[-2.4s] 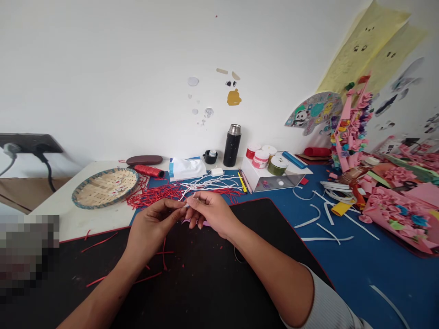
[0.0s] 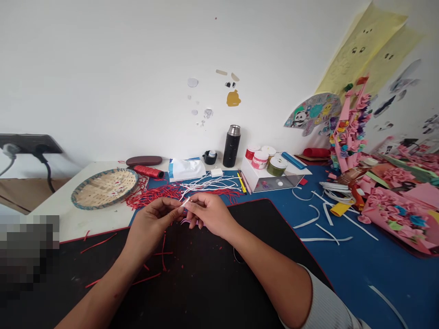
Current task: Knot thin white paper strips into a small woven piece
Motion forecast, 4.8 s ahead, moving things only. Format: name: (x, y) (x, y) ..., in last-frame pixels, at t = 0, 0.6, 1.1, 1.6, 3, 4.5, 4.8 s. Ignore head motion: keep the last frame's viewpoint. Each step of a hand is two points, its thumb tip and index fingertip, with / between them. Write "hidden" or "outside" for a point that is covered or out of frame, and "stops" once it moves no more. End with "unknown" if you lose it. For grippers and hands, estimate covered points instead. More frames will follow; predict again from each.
left hand: (186, 208)/(182, 206) (187, 209)/(183, 209) (188, 209)/(183, 209) (187, 209)/(182, 209) (180, 210)/(183, 209) (177, 204)/(175, 206) (176, 205)/(175, 205)
right hand: (184, 203)/(185, 209) (184, 203)/(183, 207) (182, 201)/(184, 211) (183, 200)/(185, 208) (185, 204)/(184, 209) (178, 209)/(175, 220) (176, 212)/(169, 222)

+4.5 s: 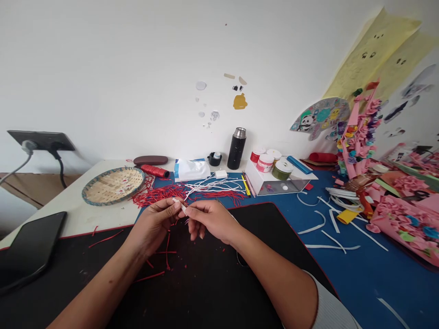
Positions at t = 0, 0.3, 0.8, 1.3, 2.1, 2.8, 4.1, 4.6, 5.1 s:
small white knotted paper strip piece: (182, 207) (183, 206) (184, 206) (185, 206) (184, 207) (183, 208) (173, 201) (177, 202) (180, 204)
left hand: (183, 204)/(181, 206) (183, 205)/(181, 205) (184, 202)/(182, 204) (184, 204)/(184, 205) (184, 203)/(182, 204) (182, 203)/(181, 204) (171, 197)/(171, 200) (176, 199)/(176, 199) (179, 201)/(178, 201)
right hand: (184, 208)/(180, 219) (182, 211)/(175, 221) (182, 212)/(184, 220) (183, 214)/(188, 224) (183, 215)/(188, 227) (182, 218)/(188, 229) (215, 185)/(214, 191) (226, 187)/(224, 188) (224, 194)/(223, 196)

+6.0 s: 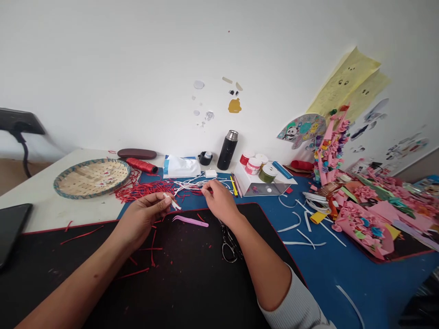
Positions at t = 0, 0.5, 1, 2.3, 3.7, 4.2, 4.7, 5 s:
thin red paper string: (201, 190) (187, 198) hidden hidden hidden hidden hidden hidden
left hand: (174, 199)/(172, 200) (178, 202)/(175, 204) (176, 200)/(172, 201) (178, 201)/(175, 200) stops
right hand: (205, 189)/(204, 191) (188, 198)/(189, 200) (179, 208)/(177, 209) (176, 206)/(181, 212) (178, 204)/(177, 208) (177, 207)/(178, 212) (176, 208)/(177, 214) (176, 209)/(175, 215)

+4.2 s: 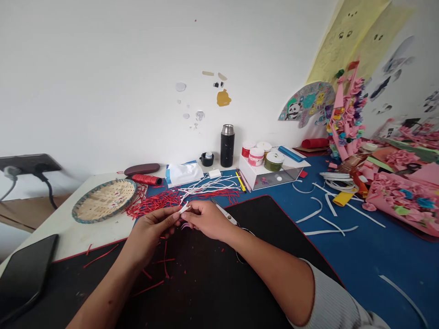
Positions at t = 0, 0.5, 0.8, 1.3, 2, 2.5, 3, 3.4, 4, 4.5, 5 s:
small white knotted paper strip piece: (184, 208) (183, 208) (183, 208) (181, 208) (191, 221) (186, 211) (184, 218) (191, 219) (188, 213) (183, 210) (192, 222)
left hand: (182, 214)/(183, 209) (182, 214)/(181, 211) (182, 212)/(181, 212) (181, 212)/(180, 213) (191, 222)/(188, 229) (183, 214)/(180, 218) (183, 216)/(182, 219) (187, 221)/(183, 228) (183, 214)/(184, 217) (180, 212)/(180, 214) (192, 224)/(188, 231)
right hand: (182, 215)/(183, 220) (181, 216)/(183, 222) (181, 217)/(181, 223) (179, 226)/(181, 226) (189, 210)/(190, 214) (182, 219)/(185, 224) (185, 218)/(186, 220) (189, 210)/(191, 214) (181, 223)/(186, 228) (182, 216)/(184, 222) (187, 206)/(191, 212)

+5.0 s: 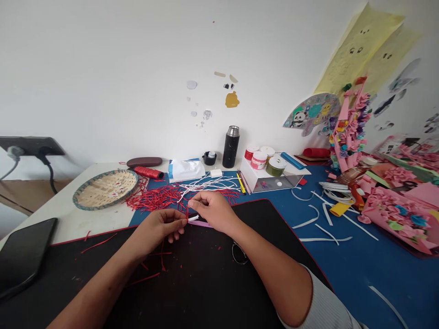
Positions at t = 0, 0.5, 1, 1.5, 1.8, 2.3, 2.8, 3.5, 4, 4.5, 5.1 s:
right hand: (188, 202)/(192, 208) (189, 199)/(193, 205) (186, 202)/(190, 209) (182, 208)/(187, 212) (181, 210)/(187, 208) (185, 202)/(192, 202) stops

